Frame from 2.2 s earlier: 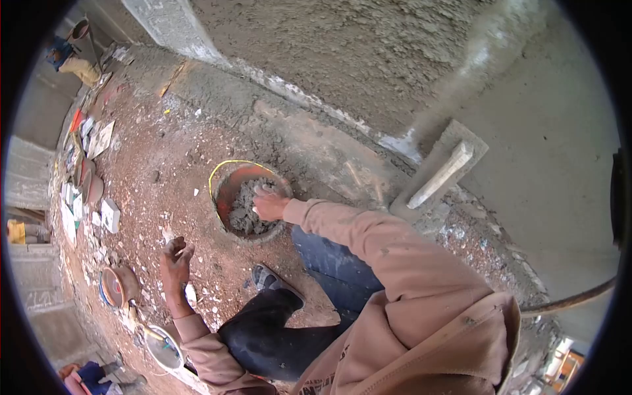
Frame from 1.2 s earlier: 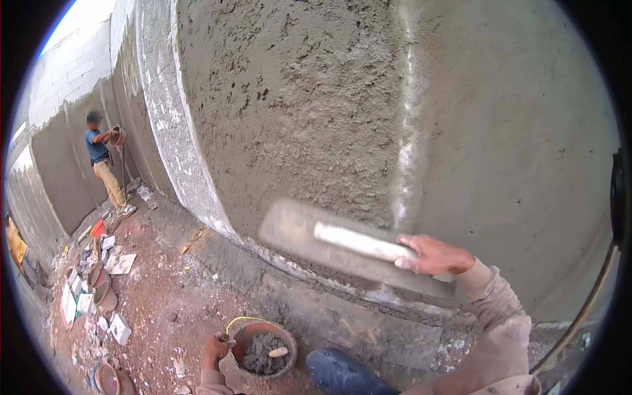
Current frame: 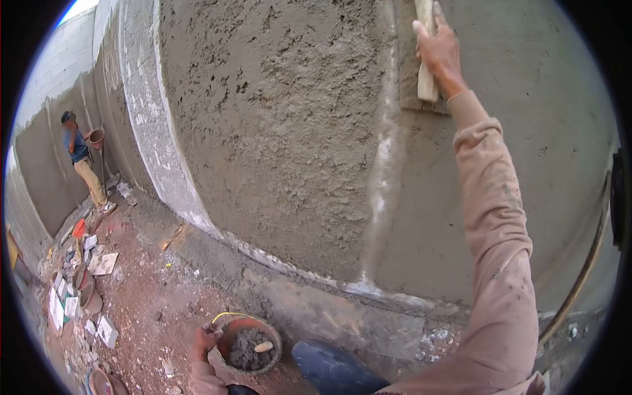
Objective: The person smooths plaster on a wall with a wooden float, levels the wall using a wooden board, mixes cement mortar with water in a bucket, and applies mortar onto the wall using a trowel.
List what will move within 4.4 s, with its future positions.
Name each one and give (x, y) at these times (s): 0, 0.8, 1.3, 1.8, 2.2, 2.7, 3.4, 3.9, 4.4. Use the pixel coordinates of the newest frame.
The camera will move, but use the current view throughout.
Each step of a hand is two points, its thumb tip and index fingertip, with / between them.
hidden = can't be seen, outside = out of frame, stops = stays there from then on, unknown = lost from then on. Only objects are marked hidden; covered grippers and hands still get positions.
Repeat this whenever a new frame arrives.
wooden plastering float: (425, 39) (414, 58) (405, 44) (398, 65) (376, 79) (423, 71) (385, 119) (389, 59) (377, 129)
left hand: (220, 332)/(215, 327) (256, 312)/(254, 307) (238, 307)/(236, 302) (245, 303)/(244, 299) (242, 304)/(241, 301) (238, 308)/(238, 304) (230, 307)/(230, 304) (236, 307)/(235, 304) (236, 303)/(236, 300)
right hand: (417, 26)/(436, 7) (400, 26)/(407, 27) (383, 20)/(393, 27) (374, 49)/(385, 35) (358, 77)/(359, 49) (384, 22)/(396, 8) (370, 123)/(383, 93) (358, 35)/(369, 40) (354, 111)/(352, 80)

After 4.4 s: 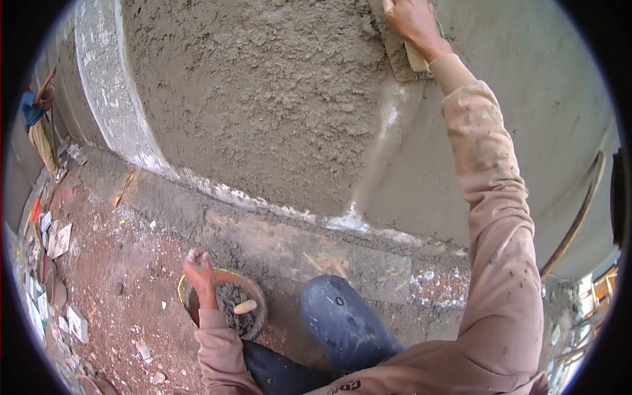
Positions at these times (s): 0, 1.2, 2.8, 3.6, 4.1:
wooden plastering float: (405, 28) outside hidden (417, 89) (381, 101)

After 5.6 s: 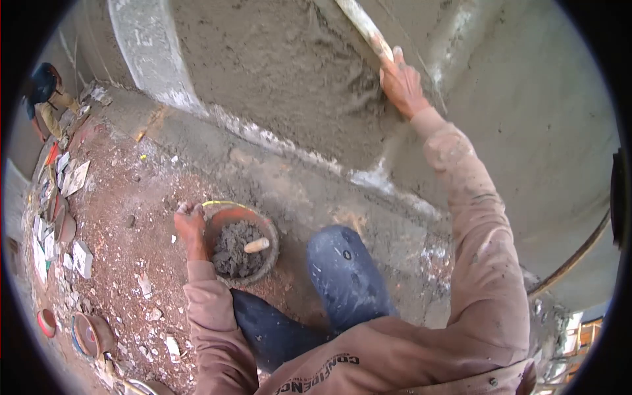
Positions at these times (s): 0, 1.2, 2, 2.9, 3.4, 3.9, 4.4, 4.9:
wooden plastering float: (375, 39) outside (353, 45) (416, 100) (411, 72) (405, 64) (400, 56) (411, 56)
left hand: (197, 207)/(197, 205) (203, 212)/(204, 213) (177, 230)/(177, 229) (186, 232)/(186, 231) (180, 237)/(179, 234) unknown
right hand: (386, 68)/(378, 38) outside (382, 70)/(364, 50) (412, 66)/(420, 33) (406, 79)/(411, 51) unknown

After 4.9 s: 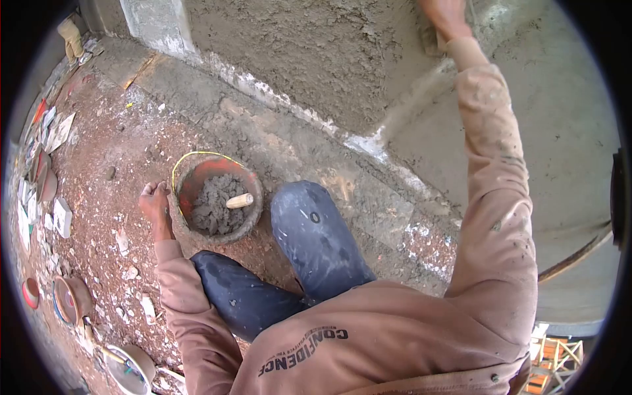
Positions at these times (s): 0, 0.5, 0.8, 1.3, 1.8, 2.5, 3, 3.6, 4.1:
wooden plastering float: (434, 30) (371, 59) (379, 38) outside (388, 143) (395, 255) stops
long wooden screed board: (579, 256) (579, 256) (579, 256) (579, 256) (579, 256) (579, 256) (579, 256) (573, 269) (586, 279)
left hand: (162, 184)/(162, 181) (160, 184)/(161, 183) (154, 197)/(154, 200) (158, 194)/(158, 194) (152, 197)/(151, 196) (164, 215)/(161, 213) (168, 366)/(167, 356) unknown
right hand: outside (386, 83)/(371, 56) (401, 73)/(390, 45) outside (399, 179)/(400, 157) (401, 250)/(401, 237) (500, 387)/(498, 380) (591, 233)/(591, 240) (599, 249)/(597, 238)

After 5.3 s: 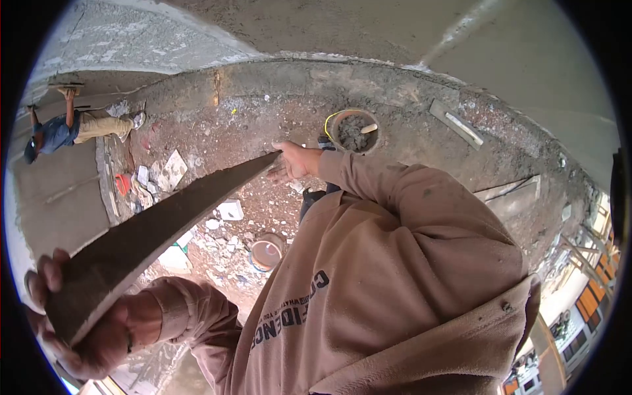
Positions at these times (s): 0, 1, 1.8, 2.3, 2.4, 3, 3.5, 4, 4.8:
long wooden screed board: (173, 217) (284, 68) (330, 59) (335, 56) (334, 57) (336, 57) (337, 57) (338, 58) (347, 57)
right hand: (273, 146)/(270, 163) (341, 60)/(335, 61) (356, 61)/(359, 62) (365, 60)/(368, 60) (363, 61)/(366, 60) (366, 60)/(369, 60) (364, 57)/(369, 58) (360, 56)/(365, 57) (372, 54)/(375, 54)

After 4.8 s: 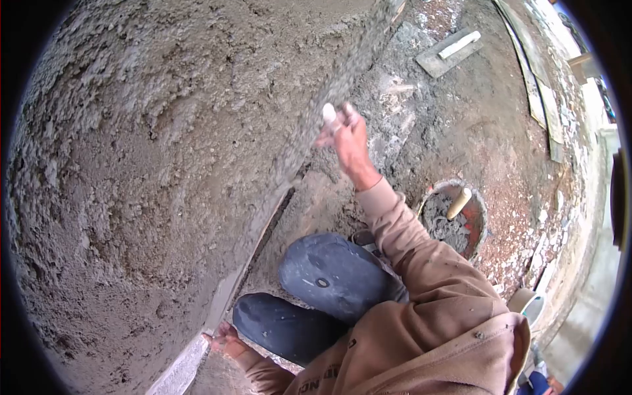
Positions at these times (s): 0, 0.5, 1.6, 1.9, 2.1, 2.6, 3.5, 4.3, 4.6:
long wooden screed board: (289, 170) (291, 165) (282, 168) (291, 156) (277, 165) (261, 201) (284, 222) (251, 200) (258, 185)
left hand: (201, 331)/(208, 325) (200, 336)/(206, 326) (199, 337)/(202, 327) (202, 329)/(204, 322) (196, 337)/(199, 326) (202, 347)/(199, 339) (203, 351)/(204, 340) (187, 360)/(190, 345) (189, 357)/(197, 344)
right hand: (325, 114)/(325, 107) (311, 128)/(316, 125) (312, 108)/(320, 112) (328, 65)/(331, 72) (322, 81)/(321, 84) (307, 161)/(325, 149) (333, 153)/(337, 146) (333, 67)/(336, 53) (296, 128)/(325, 95)

